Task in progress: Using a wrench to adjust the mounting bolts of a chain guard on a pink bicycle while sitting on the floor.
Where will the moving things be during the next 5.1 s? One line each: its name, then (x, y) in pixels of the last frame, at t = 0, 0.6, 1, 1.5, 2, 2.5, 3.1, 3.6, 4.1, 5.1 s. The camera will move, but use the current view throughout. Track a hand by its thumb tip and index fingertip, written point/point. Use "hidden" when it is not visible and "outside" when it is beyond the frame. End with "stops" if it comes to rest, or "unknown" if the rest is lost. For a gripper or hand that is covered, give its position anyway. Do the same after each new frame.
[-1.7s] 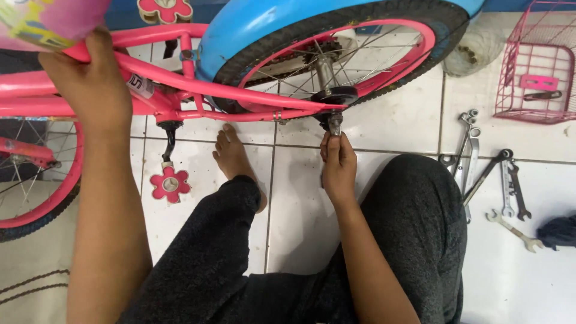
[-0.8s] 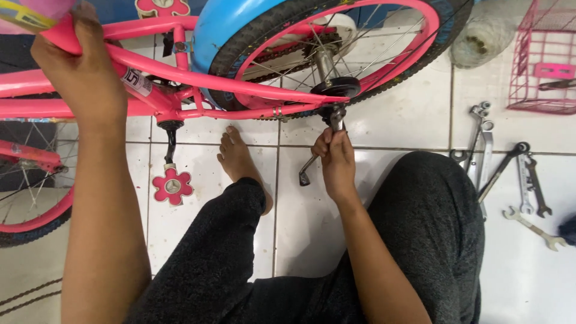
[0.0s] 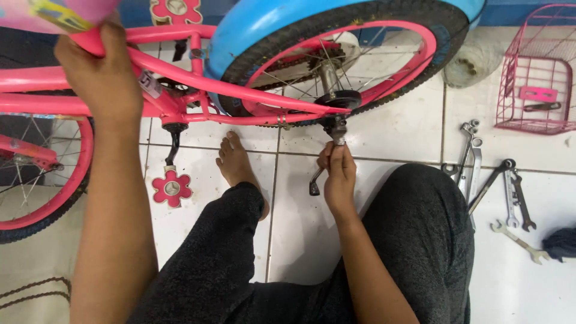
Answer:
offset ring wrench: (326, 162) (357, 155) (323, 160) (311, 163) (355, 152) (321, 161) (346, 156) (313, 167) (344, 154) (334, 158)
left hand: (107, 26)/(96, 29) (109, 25)/(102, 31) (105, 22)/(108, 31) (106, 23)/(99, 21) (107, 25)/(104, 30) (107, 18)/(105, 39) (109, 14)/(100, 51) (108, 20)/(106, 42) (106, 25)/(107, 29) (109, 12)/(106, 49)

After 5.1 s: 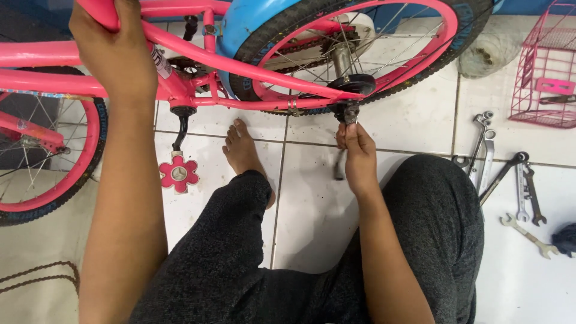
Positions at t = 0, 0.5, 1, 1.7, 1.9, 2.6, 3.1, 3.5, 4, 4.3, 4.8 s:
offset ring wrench: (345, 148) (338, 149) (331, 154) (352, 141) (364, 147) (316, 148) (331, 148) (314, 154) (366, 144) (343, 150) (319, 148)
left hand: outside/(116, 26) outside/(116, 24) outside/(118, 3) (114, 1)/(113, 5) (113, 2)/(115, 9) outside/(117, 19) outside/(115, 10) outside/(118, 12) (118, 3)/(113, 3) (116, 2)/(118, 4) outside/(119, 10)

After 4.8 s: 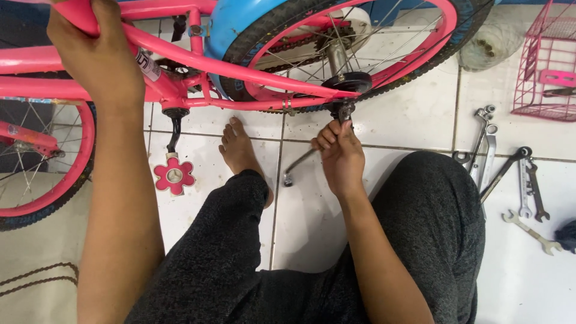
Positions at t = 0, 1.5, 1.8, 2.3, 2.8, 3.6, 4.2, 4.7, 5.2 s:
offset ring wrench: (315, 149) (356, 150) (320, 156) (311, 157) (316, 152) (307, 154) (349, 149) (311, 154) (363, 144)
left hand: outside/(99, 12) (94, 0)/(96, 21) outside/(98, 10) outside/(101, 18) outside/(97, 11) outside/(98, 16) outside/(99, 9) outside/(105, 8) outside/(104, 6)
right hand: (347, 121)/(336, 136) (348, 132)/(338, 142) (348, 132)/(337, 145) (353, 124)/(347, 138) (350, 124)/(336, 137) (349, 126)/(339, 143) (338, 132)/(330, 139) (355, 124)/(343, 143) (344, 127)/(340, 137)

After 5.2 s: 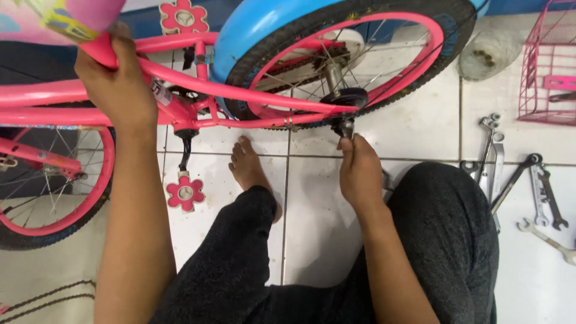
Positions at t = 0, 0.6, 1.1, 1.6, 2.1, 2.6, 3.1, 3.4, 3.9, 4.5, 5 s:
offset ring wrench: (365, 157) (313, 166) (366, 161) (321, 168) (361, 163) (318, 166) (355, 160) (343, 172) (365, 157) (363, 154) (366, 143)
right hand: (346, 141)/(343, 151) (352, 136)/(340, 153) (347, 144)/(341, 149) (356, 137)/(344, 156) (343, 145)/(338, 156) (354, 136)/(347, 156) (345, 144)/(339, 159) (361, 130)/(347, 134) (355, 121)/(371, 151) (352, 119)/(348, 144) (340, 124)/(356, 144)

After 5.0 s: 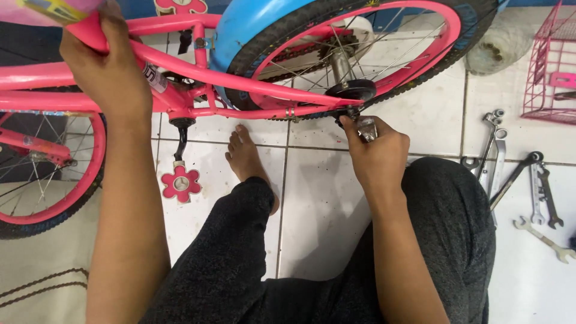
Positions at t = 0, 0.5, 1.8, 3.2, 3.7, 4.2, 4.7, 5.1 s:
offset ring wrench: (369, 140) (363, 151) (377, 140) (384, 138) (384, 139) (375, 143) stops
right hand: (343, 119)/(358, 140) (356, 113)/(347, 126) (349, 120)/(354, 127) (354, 119)/(356, 127) (352, 118)/(356, 131) (354, 118)/(346, 128) (356, 117)/(351, 147) (351, 120)/(352, 123)

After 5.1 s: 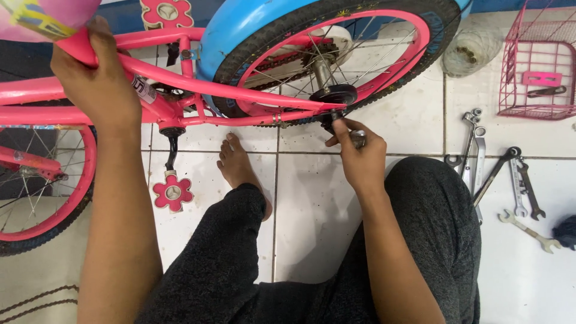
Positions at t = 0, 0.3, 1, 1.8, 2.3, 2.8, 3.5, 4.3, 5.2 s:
offset ring wrench: (358, 144) (357, 155) (363, 153) (356, 150) (360, 144) (364, 143) (353, 143) (351, 145) (404, 148)
left hand: (94, 26)/(99, 34) (94, 28)/(97, 33) (94, 30)/(99, 50) (94, 30)/(100, 42) (96, 31)/(102, 43) (95, 29)/(98, 40) (95, 27)/(97, 35) (96, 28)/(102, 44) (93, 66)/(114, 75)
right hand: (335, 122)/(336, 126) (336, 119)/(329, 128) (339, 117)/(338, 131) (331, 123)/(334, 129) (331, 125)/(337, 121) (340, 123)/(340, 120) (330, 125)/(338, 120) (327, 131)/(332, 130) (429, 99)/(425, 102)

